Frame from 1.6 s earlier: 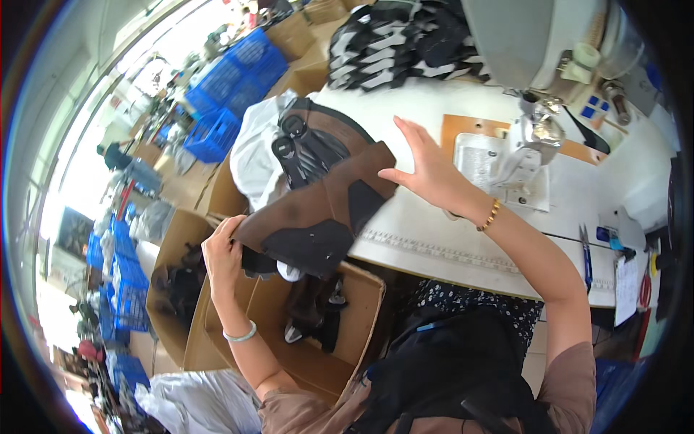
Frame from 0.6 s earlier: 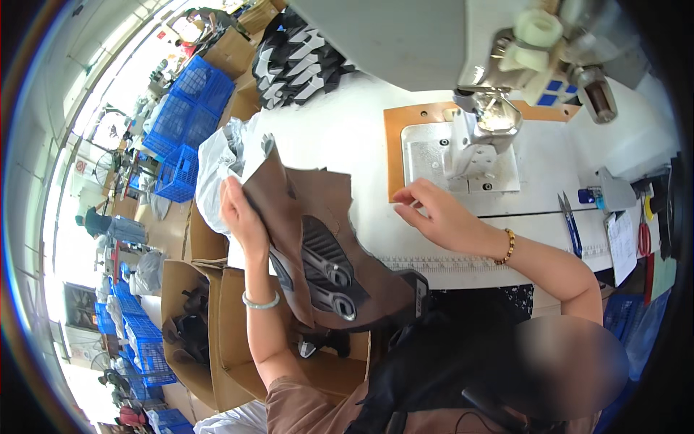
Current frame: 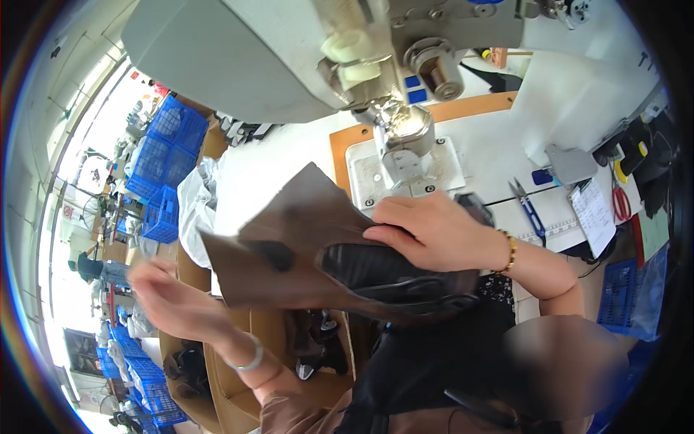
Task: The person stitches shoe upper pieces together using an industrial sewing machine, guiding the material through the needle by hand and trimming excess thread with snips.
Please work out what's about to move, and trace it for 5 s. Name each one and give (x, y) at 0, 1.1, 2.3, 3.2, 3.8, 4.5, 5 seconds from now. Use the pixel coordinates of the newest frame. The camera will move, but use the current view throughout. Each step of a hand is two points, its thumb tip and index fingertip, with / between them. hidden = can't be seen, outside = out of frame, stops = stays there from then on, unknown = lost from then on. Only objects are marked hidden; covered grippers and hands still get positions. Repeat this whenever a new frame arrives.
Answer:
brown and black leather shoe upper: (342, 258) (388, 205) (383, 201) (389, 199) (380, 206) (368, 196) (367, 192)
left hand: (150, 273)/(171, 269) (349, 107)/(361, 102) (233, 226)/(235, 225) (404, 248)/(381, 239) (354, 203)/(341, 194) (307, 174)/(304, 164) (300, 150)/(300, 142)
right hand: (374, 238)/(392, 228) (419, 156)/(429, 157) (415, 160)/(426, 163) (409, 153)/(422, 176) (395, 154)/(403, 170) (394, 160)/(400, 166) (395, 168)/(397, 165)

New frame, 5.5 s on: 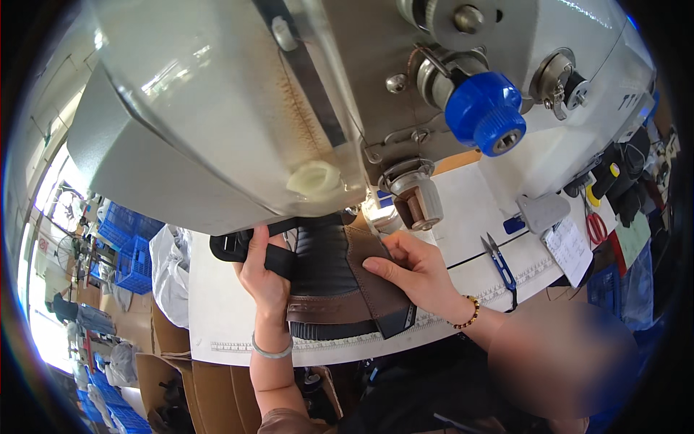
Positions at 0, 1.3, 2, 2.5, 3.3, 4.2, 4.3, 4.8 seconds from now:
brown and black leather shoe upper: (338, 273) (336, 257) (349, 261) (321, 252) (324, 245) (319, 244) (321, 240) (324, 236)
left hand: (254, 225)/(247, 206) (257, 226)/(248, 208) (336, 254)/(342, 224) (360, 280)/(367, 249) (359, 283)/(371, 247) (359, 276)/(368, 241) (358, 278)/(368, 241) (347, 263)/(365, 228)
right hand: (370, 264)/(376, 260) (370, 255)/(374, 244) (360, 257)/(362, 243) (381, 261)/(375, 266) (387, 183)/(391, 185) (384, 172)/(375, 169) (374, 187)/(367, 181) (367, 182)/(365, 171)

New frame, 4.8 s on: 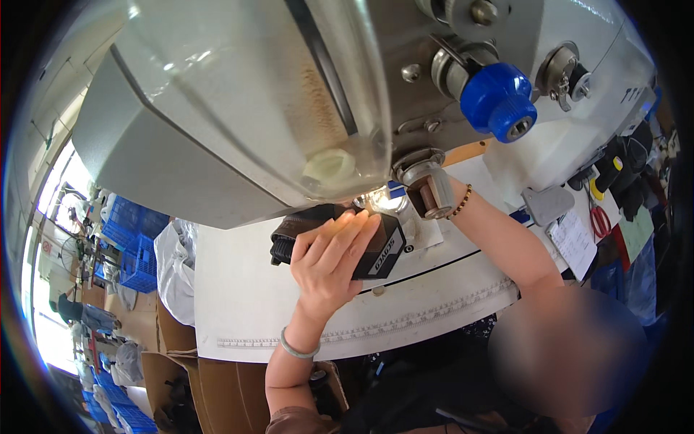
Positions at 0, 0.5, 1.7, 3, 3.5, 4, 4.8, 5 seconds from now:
brown and black leather shoe upper: (331, 230) (343, 229) (332, 216) (331, 213) (331, 209) (307, 236) (307, 231) (300, 235)
left hand: (354, 257)/(372, 222) (342, 244)/(369, 219) (348, 217)/(349, 218) (338, 209)/(346, 215) (298, 195)/(336, 200) (321, 235)/(319, 209) (331, 229)/(332, 208) (328, 226)/(332, 207)
right hand: (372, 176)/(370, 164) (385, 161)/(390, 159) (397, 167)/(394, 178) (392, 155)/(394, 161) (388, 152)/(393, 157) (461, 164)/(466, 162) (467, 243)/(481, 230) (383, 246)/(366, 233)

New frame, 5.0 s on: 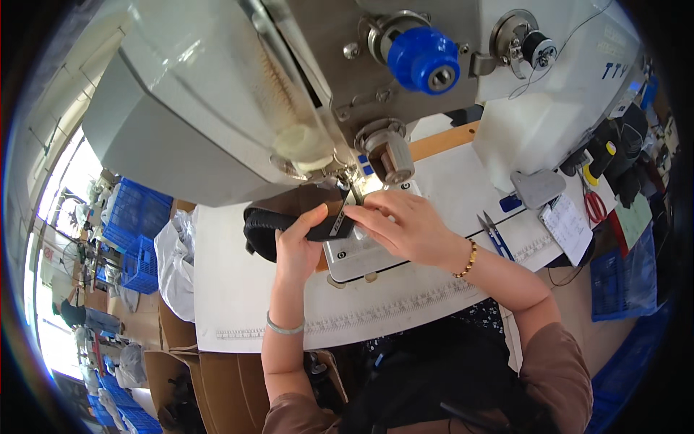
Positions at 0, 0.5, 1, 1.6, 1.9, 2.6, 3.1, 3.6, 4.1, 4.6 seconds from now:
brown and black leather shoe upper: (291, 219) (291, 215) (293, 211) (305, 205) (296, 215) (300, 230) (300, 233) (299, 231) (299, 228) (292, 229)
left hand: (317, 211)/(320, 193) (314, 209)/(315, 184) (312, 205)/(316, 182) (297, 193)/(309, 178) (297, 201)/(309, 186) (322, 228)/(310, 205) (322, 222)/(320, 209) (324, 213)/(337, 214) (318, 199)/(339, 210) (314, 213)/(333, 231)
right hand: (370, 228)/(352, 214) (367, 227)/(351, 216) (365, 225)/(349, 211) (363, 225)/(344, 205) (365, 228)/(346, 211) (368, 232)/(359, 221) (383, 224)/(362, 216) (379, 220)/(363, 214) (375, 216)/(358, 202) (358, 238)/(352, 222)

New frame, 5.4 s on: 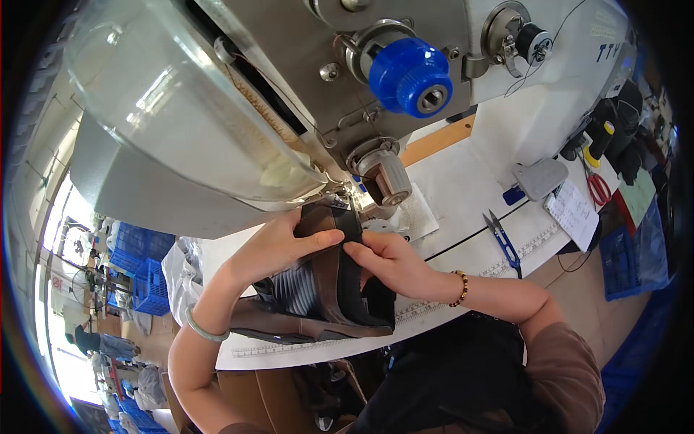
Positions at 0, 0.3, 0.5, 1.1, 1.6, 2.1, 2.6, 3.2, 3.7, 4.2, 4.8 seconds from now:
brown and black leather shoe upper: (320, 280) (316, 282) (321, 280) (332, 297) (331, 296) (329, 295) (328, 294) (326, 291) (326, 282) stops
blue thread snips: (502, 239) (498, 228) (496, 224) (420, 208) (392, 222) (382, 218) (419, 204) (395, 212) hidden hidden (406, 246)
left hand: (342, 236)/(326, 225) (339, 233)/(319, 228) (352, 230)/(336, 213) (350, 229)/(344, 225) (354, 227)/(349, 222) (359, 228)/(348, 224) (351, 222)/(350, 216) (352, 220)/(350, 215) (351, 223)/(349, 222) (343, 212)/(348, 215) (329, 211)/(333, 211)
right hand: (349, 245)/(346, 260) (463, 226)/(470, 215) (491, 230)/(496, 219) (413, 227)/(400, 193) (405, 235)/(393, 212) (394, 234)/(396, 219) (407, 218)/(402, 193) (397, 227)/(384, 211) (412, 226)/(394, 220) (407, 220)/(405, 217) (383, 271)/(393, 243)

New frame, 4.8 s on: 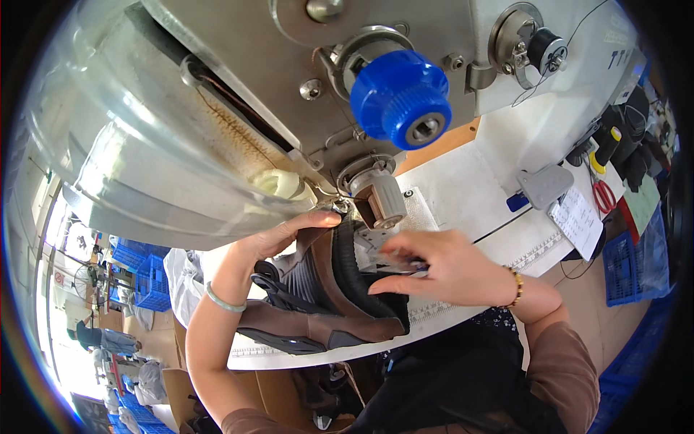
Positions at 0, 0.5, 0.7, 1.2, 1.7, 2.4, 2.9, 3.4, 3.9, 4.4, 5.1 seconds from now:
brown and black leather shoe upper: (320, 291) (321, 291) (326, 295) (327, 299) (331, 301) (377, 300) (414, 294) (415, 291) (407, 297) (410, 295) (414, 298)
blue thread snips: (407, 261) (486, 237) (500, 235) (500, 235) (500, 235) (500, 235) (500, 235) (500, 235) (500, 235) (500, 235) hidden
left hand: (330, 218)/(335, 217) (325, 212)/(338, 205) (328, 213)/(338, 205) (329, 212)/(338, 210) (335, 218)/(333, 210) (330, 234)/(329, 218) (354, 234)/(345, 219) (347, 242)/(346, 228) (342, 234)/(343, 224) (327, 271)/(286, 263) (345, 254)/(351, 234)
right hand: (383, 283)/(394, 254) (475, 245)/(485, 232) (444, 251)/(450, 236) (357, 274)/(379, 263) (366, 261)/(383, 267) (391, 235)/(398, 234) (377, 209)/(399, 222) (378, 215)/(411, 217) (374, 206)/(390, 209) (377, 218)/(408, 214) (374, 199)/(393, 198)

